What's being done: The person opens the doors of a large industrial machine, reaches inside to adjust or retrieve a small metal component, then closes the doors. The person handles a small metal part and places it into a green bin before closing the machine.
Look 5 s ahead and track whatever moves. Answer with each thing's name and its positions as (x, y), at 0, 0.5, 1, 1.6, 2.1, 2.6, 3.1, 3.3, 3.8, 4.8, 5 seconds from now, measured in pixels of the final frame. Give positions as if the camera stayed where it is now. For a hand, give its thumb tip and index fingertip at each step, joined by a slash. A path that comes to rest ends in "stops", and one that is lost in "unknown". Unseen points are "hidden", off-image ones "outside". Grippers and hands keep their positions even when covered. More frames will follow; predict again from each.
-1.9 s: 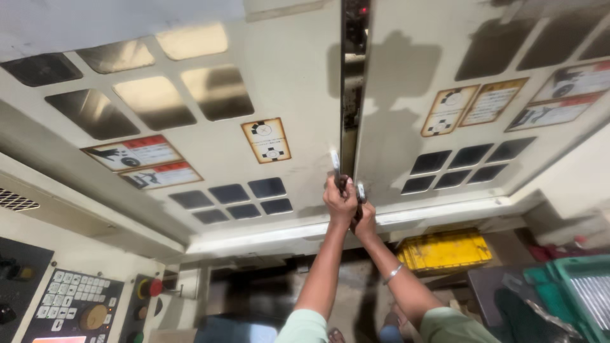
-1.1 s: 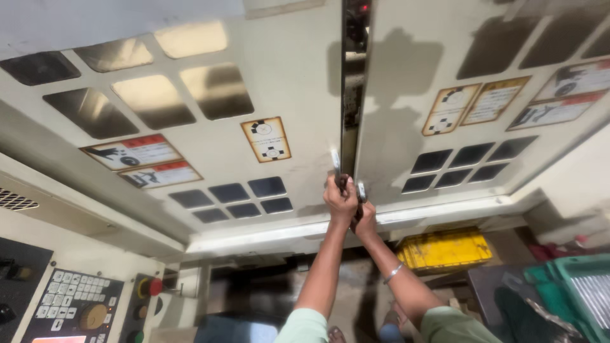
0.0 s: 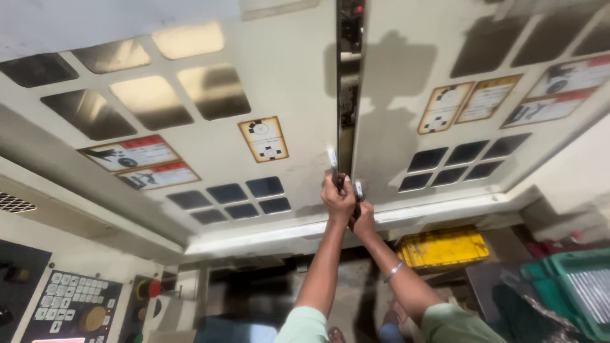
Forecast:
left hand: (346, 178)/(342, 177) (346, 177)/(340, 176) (339, 179)/(349, 174) (330, 159)/(341, 182) stops
right hand: (345, 207)/(347, 199) (348, 211)/(348, 201) (371, 184)/(358, 192) (354, 186)/(352, 196) (354, 182)/(356, 197) (353, 183)/(355, 197) (353, 183)/(354, 196) (353, 183)/(357, 197) stops

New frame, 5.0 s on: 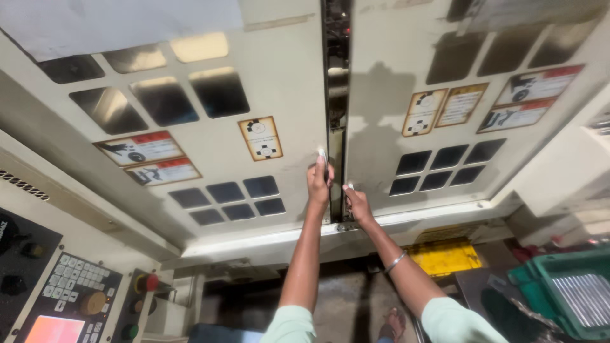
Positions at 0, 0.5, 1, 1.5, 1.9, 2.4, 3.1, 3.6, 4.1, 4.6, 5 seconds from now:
left sliding machine door: (208, 125) (208, 125) (207, 125) (207, 125) (208, 127) (210, 127) (212, 127) (218, 126) stops
left hand: (318, 158)/(330, 178) (317, 158)/(330, 177) (317, 159)/(329, 178) (316, 159)/(329, 178) (317, 160)/(330, 178) (317, 161)/(330, 179) (318, 163)/(332, 181) (326, 162)/(338, 179) (324, 167)/(339, 184) (324, 173)/(339, 182) (325, 174)/(338, 180)

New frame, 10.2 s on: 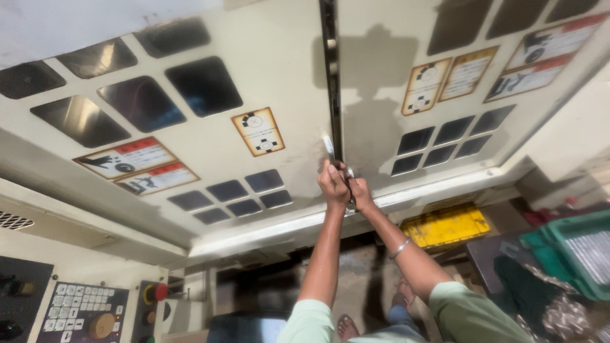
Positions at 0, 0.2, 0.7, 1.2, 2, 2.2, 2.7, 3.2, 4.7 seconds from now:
left sliding machine door: (206, 119) (205, 120) (205, 121) (204, 120) (203, 120) (202, 120) (215, 117) (206, 129) (232, 146)
right sliding machine door: (436, 80) (435, 80) (436, 81) (434, 80) (431, 81) (430, 80) (440, 80) (426, 80) (382, 98)
left hand: (330, 164)/(341, 166) (330, 165)/(341, 167) (331, 165)/(341, 168) (341, 162)/(339, 169) (340, 165)/(338, 168) (339, 163)/(337, 167) (348, 160)/(344, 165) (346, 161)/(338, 163) (338, 164)/(325, 156)
right hand: (349, 173)/(343, 187) (349, 175)/(343, 188) (349, 174)/(344, 190) (346, 179)/(341, 186) (345, 176)/(339, 187) (344, 175)/(338, 186) (352, 195)/(349, 182) (357, 202)/(347, 185) (352, 190)/(345, 180)

